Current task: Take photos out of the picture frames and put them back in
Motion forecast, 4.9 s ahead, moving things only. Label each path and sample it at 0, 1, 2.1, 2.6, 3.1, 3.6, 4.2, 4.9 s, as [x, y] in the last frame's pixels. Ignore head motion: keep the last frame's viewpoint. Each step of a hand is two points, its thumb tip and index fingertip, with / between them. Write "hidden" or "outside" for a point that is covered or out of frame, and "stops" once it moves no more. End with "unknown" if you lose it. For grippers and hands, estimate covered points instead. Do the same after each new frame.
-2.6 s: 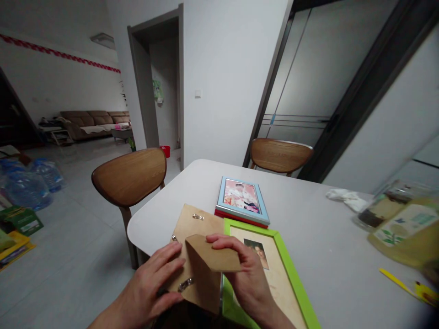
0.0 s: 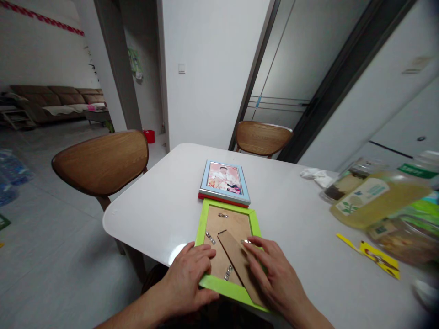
green picture frame: [232, 251] [230, 248] [225, 248] [242, 255] [307, 252] [323, 264] [309, 258] [309, 258]
brown backing board with stand: [230, 247] [224, 241] [224, 241] [244, 254] [315, 262] hidden hidden hidden
light blue picture frame: [224, 180] [224, 180] [224, 180] [224, 180] [224, 180] [224, 180] [224, 180] [239, 203]
pink photo with cream paper back: [224, 178] [224, 178] [224, 178] [224, 178] [224, 178] [224, 178] [224, 178] [233, 201]
left hand: [215, 300]/[212, 279] [219, 300]/[213, 279] [213, 300]/[212, 276] [228, 307]/[217, 286] [290, 323]/[262, 263] [285, 289]/[289, 261] [225, 215]/[225, 195] [237, 223]/[229, 199]
right hand: [249, 260]/[240, 244] [210, 241]/[206, 240] [225, 208]/[227, 211] [281, 237]/[268, 234] [292, 249]/[280, 232] [337, 247]/[335, 238] [284, 214]/[282, 206] [254, 219]/[260, 198]

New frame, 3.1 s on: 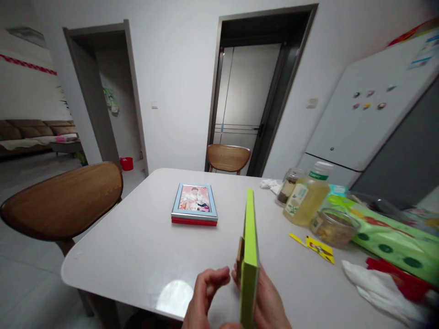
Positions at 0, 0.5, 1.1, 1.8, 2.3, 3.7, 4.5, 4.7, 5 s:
green picture frame: [250, 256] [277, 266] [262, 263] stops
light blue picture frame: [195, 200] [195, 200] [195, 200] [197, 222] [183, 276] [192, 281] stops
pink photo with cream paper back: [195, 198] [195, 198] [195, 198] [193, 221] hidden hidden hidden hidden hidden
left hand: [237, 326]/[220, 275] [249, 300]/[251, 271] [196, 236]/[195, 216] [194, 241]/[191, 220] [165, 280]/[173, 248] [161, 286]/[165, 253] stops
right hand: [247, 258]/[242, 243] [290, 248]/[289, 241] [244, 226]/[244, 219] [208, 235]/[214, 215] [168, 328]/[149, 308] [210, 259]/[207, 255] [171, 263]/[170, 270] [176, 254]/[175, 258] [190, 239]/[187, 238]

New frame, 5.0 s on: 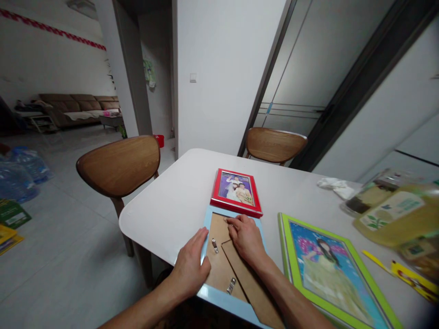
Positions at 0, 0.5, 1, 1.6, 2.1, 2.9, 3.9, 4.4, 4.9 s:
brown backing board with stand: [233, 259] [233, 259] [234, 255] [210, 238] [174, 232] stops
pink photo with cream paper back: hidden hidden hidden [245, 262] [245, 262] [200, 233] [196, 214] [251, 259] [243, 262]
left hand: [204, 259]/[208, 230] [205, 257]/[208, 229] [204, 258]/[206, 229] [194, 229]/[195, 230] [162, 224]/[159, 210] [181, 244]/[181, 221] [182, 235]/[187, 221] [217, 275]/[209, 239] [223, 317]/[229, 275]
right hand: [231, 223]/[227, 221] [235, 286]/[226, 283] [237, 267]/[234, 249] [247, 249]/[246, 234] [266, 245]/[266, 228] [267, 248]/[269, 234] [250, 248]/[247, 236] [265, 239]/[262, 224] [256, 241]/[255, 230]

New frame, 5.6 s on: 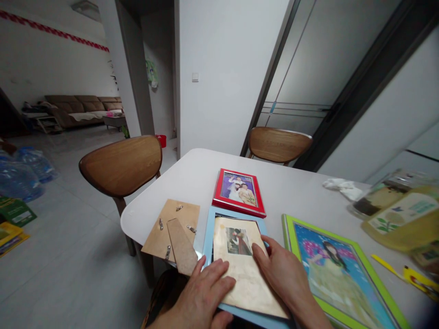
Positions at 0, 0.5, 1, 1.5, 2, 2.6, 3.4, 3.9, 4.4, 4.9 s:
light blue picture frame: [241, 265] [241, 265] [241, 265] [241, 265] [241, 265] [237, 257] [237, 259] stops
brown backing board with stand: [172, 232] [172, 232] [172, 232] [175, 229] [236, 257] [235, 253] stops
pink photo with cream paper back: [245, 263] [239, 258] [235, 255] [240, 259] hidden hidden hidden hidden hidden hidden
left hand: [225, 321]/[234, 284] [223, 318]/[237, 289] [216, 317]/[224, 268] [160, 259]/[167, 235] [230, 301]/[229, 264] [228, 311]/[224, 277] [226, 312]/[220, 286] [227, 311]/[219, 285] [223, 314]/[218, 288] [224, 316]/[220, 288]
right hand: [257, 243]/[258, 237] [254, 247]/[256, 238] [248, 251]/[247, 242] [174, 261]/[176, 241] [257, 292]/[248, 268] [247, 293]/[237, 276] [254, 262]/[248, 255] [253, 247]/[250, 251] [256, 253]/[250, 253] [215, 239]/[214, 247]

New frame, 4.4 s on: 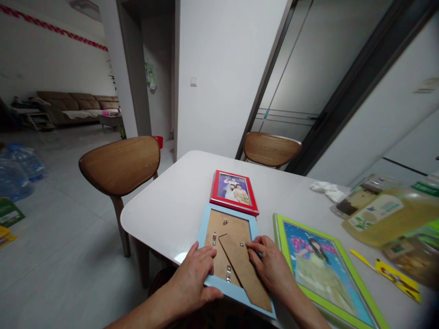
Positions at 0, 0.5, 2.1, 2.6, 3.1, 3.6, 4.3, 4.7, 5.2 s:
light blue picture frame: [231, 254] [233, 254] [254, 241] [318, 264] [324, 267] [324, 252] stops
brown backing board with stand: [230, 249] [230, 249] [254, 235] hidden hidden hidden hidden hidden hidden
pink photo with cream paper back: hidden hidden hidden [316, 258] [322, 263] [323, 248] stops
red picture frame: [234, 190] [234, 190] [234, 190] [234, 190] [234, 190] [237, 190] [233, 217] [231, 255] [235, 247]
purple wedding photo: [234, 188] [234, 188] [234, 188] [234, 188] [234, 188] [237, 188] [229, 217] hidden hidden
left hand: [220, 303]/[216, 279] [221, 304]/[217, 279] [247, 295]/[234, 282] [293, 277]/[274, 241] [291, 293]/[297, 258] [235, 212]/[231, 192] [243, 210]/[230, 190] [220, 247]/[213, 214] [205, 241]/[207, 217]
right hand: [250, 247]/[245, 248] [212, 236]/[211, 243] [269, 243]/[258, 236] [355, 258]/[357, 247] [351, 263]/[350, 253] [270, 204]/[271, 197] [248, 225]/[253, 203] [222, 305]/[208, 263] [210, 283]/[198, 259]

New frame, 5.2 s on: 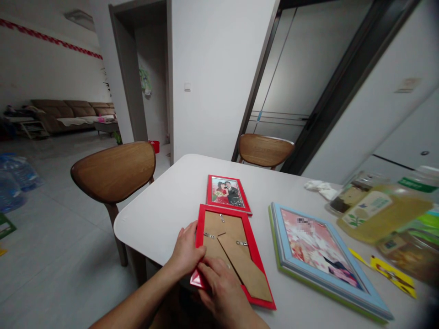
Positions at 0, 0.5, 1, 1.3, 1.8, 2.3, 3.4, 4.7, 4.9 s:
brown backing board with stand: [229, 247] [225, 245] [225, 245] [225, 245] [225, 245] [225, 245] [220, 236] [158, 228] [158, 228]
purple wedding photo: hidden hidden hidden hidden hidden hidden hidden [226, 229] [201, 216]
left hand: [200, 246]/[202, 221] [200, 242]/[202, 220] [201, 242]/[201, 219] [201, 241]/[202, 220] [201, 238]/[202, 217] [202, 237]/[202, 216] [209, 230]/[208, 222] [235, 263]/[248, 238] [192, 232]/[197, 209]
right hand: [205, 290]/[192, 265] [247, 244]/[241, 239] [231, 235]/[228, 230] [207, 228]/[205, 232] [229, 269]/[218, 262] [225, 220]/[223, 218] [229, 239]/[226, 226] [247, 228]/[256, 214] [249, 233]/[254, 218]

